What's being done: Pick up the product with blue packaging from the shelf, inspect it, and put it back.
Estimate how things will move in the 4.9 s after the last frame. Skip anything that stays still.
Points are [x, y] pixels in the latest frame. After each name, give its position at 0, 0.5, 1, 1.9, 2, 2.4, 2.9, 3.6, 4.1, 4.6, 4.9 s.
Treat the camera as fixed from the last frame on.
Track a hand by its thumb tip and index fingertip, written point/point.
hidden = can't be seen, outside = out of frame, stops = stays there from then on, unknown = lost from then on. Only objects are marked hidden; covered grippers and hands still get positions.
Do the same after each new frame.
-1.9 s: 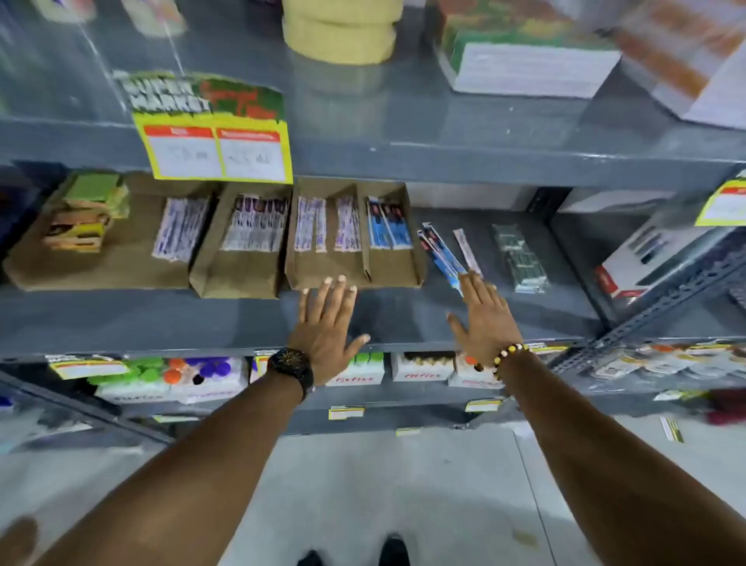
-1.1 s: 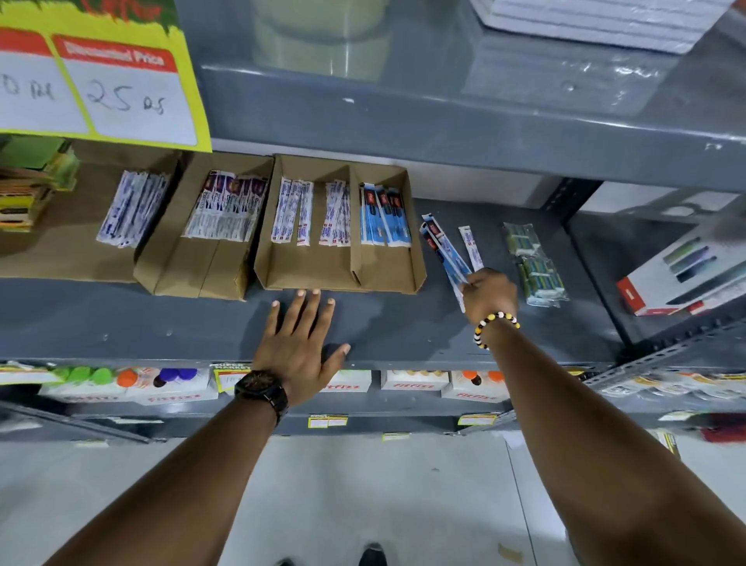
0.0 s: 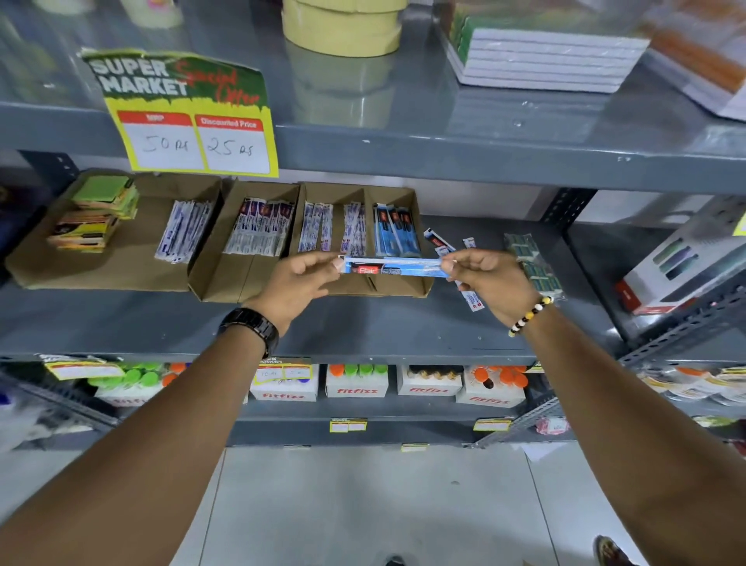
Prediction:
blue pen packet: [393, 267] [392, 269] [416, 244] hidden hidden hidden hidden hidden hidden hidden hidden
blue pen packet: [446, 249] [446, 249] [446, 249] [445, 246] [450, 250] [451, 250] [455, 252] [417, 266] [405, 278] [407, 285] [424, 275]
left hand: [341, 264]/[341, 256] [338, 262]/[338, 259] [359, 311]/[337, 279] [362, 328]/[345, 296] [362, 328]/[344, 296] [361, 331]/[344, 297] [361, 332]/[343, 298] [352, 270]/[354, 261] [339, 279]/[344, 274] [343, 282]/[347, 275] [350, 302]/[344, 290]
right hand: [445, 264]/[440, 260] [440, 265]/[435, 262] [446, 267]/[446, 269] [467, 262]/[464, 256] [484, 268]/[475, 260] [470, 268]/[480, 273] [478, 260]/[485, 269] [473, 269]/[467, 270] [468, 275]/[457, 276] [465, 287]/[459, 283] [475, 291]/[471, 288]

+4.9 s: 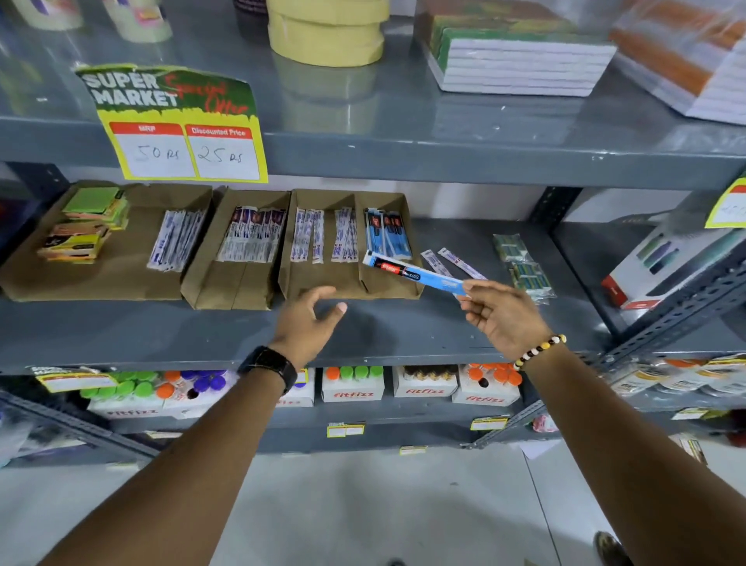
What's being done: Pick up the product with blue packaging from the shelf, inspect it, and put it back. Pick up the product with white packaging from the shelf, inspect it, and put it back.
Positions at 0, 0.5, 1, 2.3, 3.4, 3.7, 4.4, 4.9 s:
blue pen packet: [416, 274] [399, 237] [396, 232] hidden hidden hidden hidden hidden
white pen packet: [441, 268] [441, 268] [441, 268] [420, 259] [377, 282] [380, 265] [323, 245] [323, 245]
left hand: [343, 304]/[338, 291] [348, 328]/[333, 301] [348, 328]/[336, 301] [351, 256]/[355, 243] [312, 266]/[313, 256] [321, 318]/[312, 302] [326, 346]/[312, 313] [335, 328]/[315, 291]
right hand: [466, 288]/[462, 286] [413, 258]/[415, 258] [463, 274]/[455, 268] [479, 259]/[475, 259] [434, 294]/[432, 291] [414, 297]/[412, 295] [385, 267]/[377, 258] [497, 295]/[492, 297]

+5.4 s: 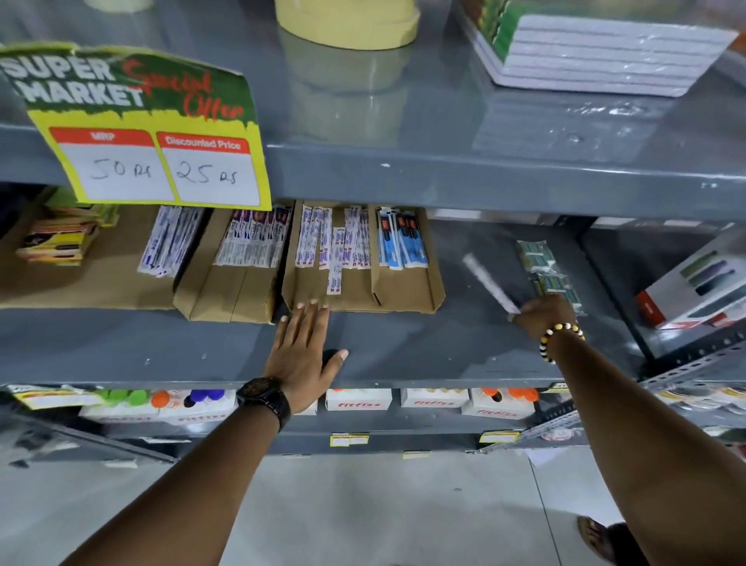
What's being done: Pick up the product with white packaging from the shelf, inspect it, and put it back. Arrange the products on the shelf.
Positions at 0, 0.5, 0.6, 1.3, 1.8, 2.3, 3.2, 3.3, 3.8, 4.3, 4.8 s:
white pen packet: [492, 286] [465, 248] [429, 245] [382, 276] [371, 286] [345, 248] [349, 239] [349, 239] hidden hidden hidden
left hand: [342, 349]/[321, 305] [340, 273]/[322, 247] [340, 258]/[334, 238] [316, 271]/[318, 264] [301, 275]/[299, 265] [333, 363]/[325, 330] [333, 358]/[321, 324] [336, 350]/[321, 314] [404, 296]/[402, 269] [410, 287]/[404, 261] [398, 277]/[390, 247]
right hand: [507, 313]/[520, 318] [491, 275]/[485, 273] [472, 277]/[465, 272] [454, 273]/[450, 269] [437, 288]/[431, 282] [359, 279]/[358, 278] [431, 299]/[419, 286] [438, 295]/[426, 284] [430, 279]/[420, 266] [419, 273]/[415, 271] [421, 273]/[410, 255]

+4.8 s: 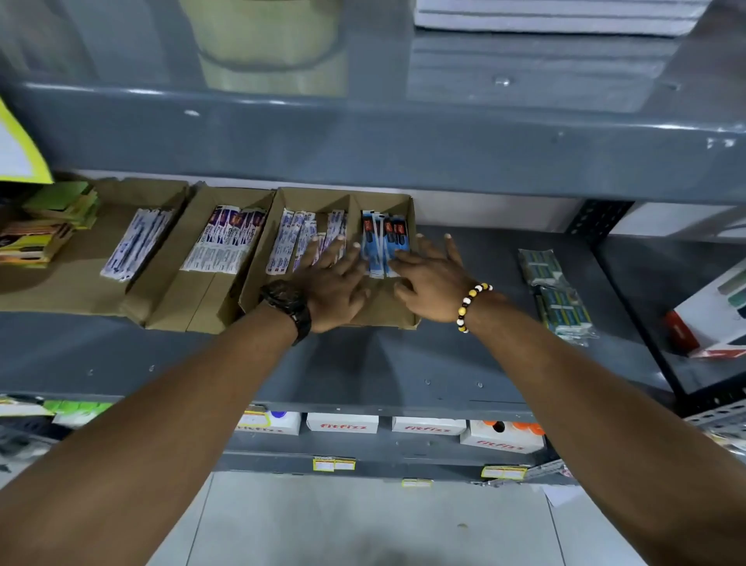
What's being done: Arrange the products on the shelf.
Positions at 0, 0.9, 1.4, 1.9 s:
white pen packet: [309, 266] [308, 269] [308, 254] [312, 245]
left hand: [369, 287]/[366, 254] [287, 324]/[301, 296] [300, 304]/[301, 272] [294, 298]/[294, 256]
right hand: [396, 283]/[388, 262] [298, 300]/[319, 304] [305, 289]/[321, 293] [318, 287]/[323, 272]

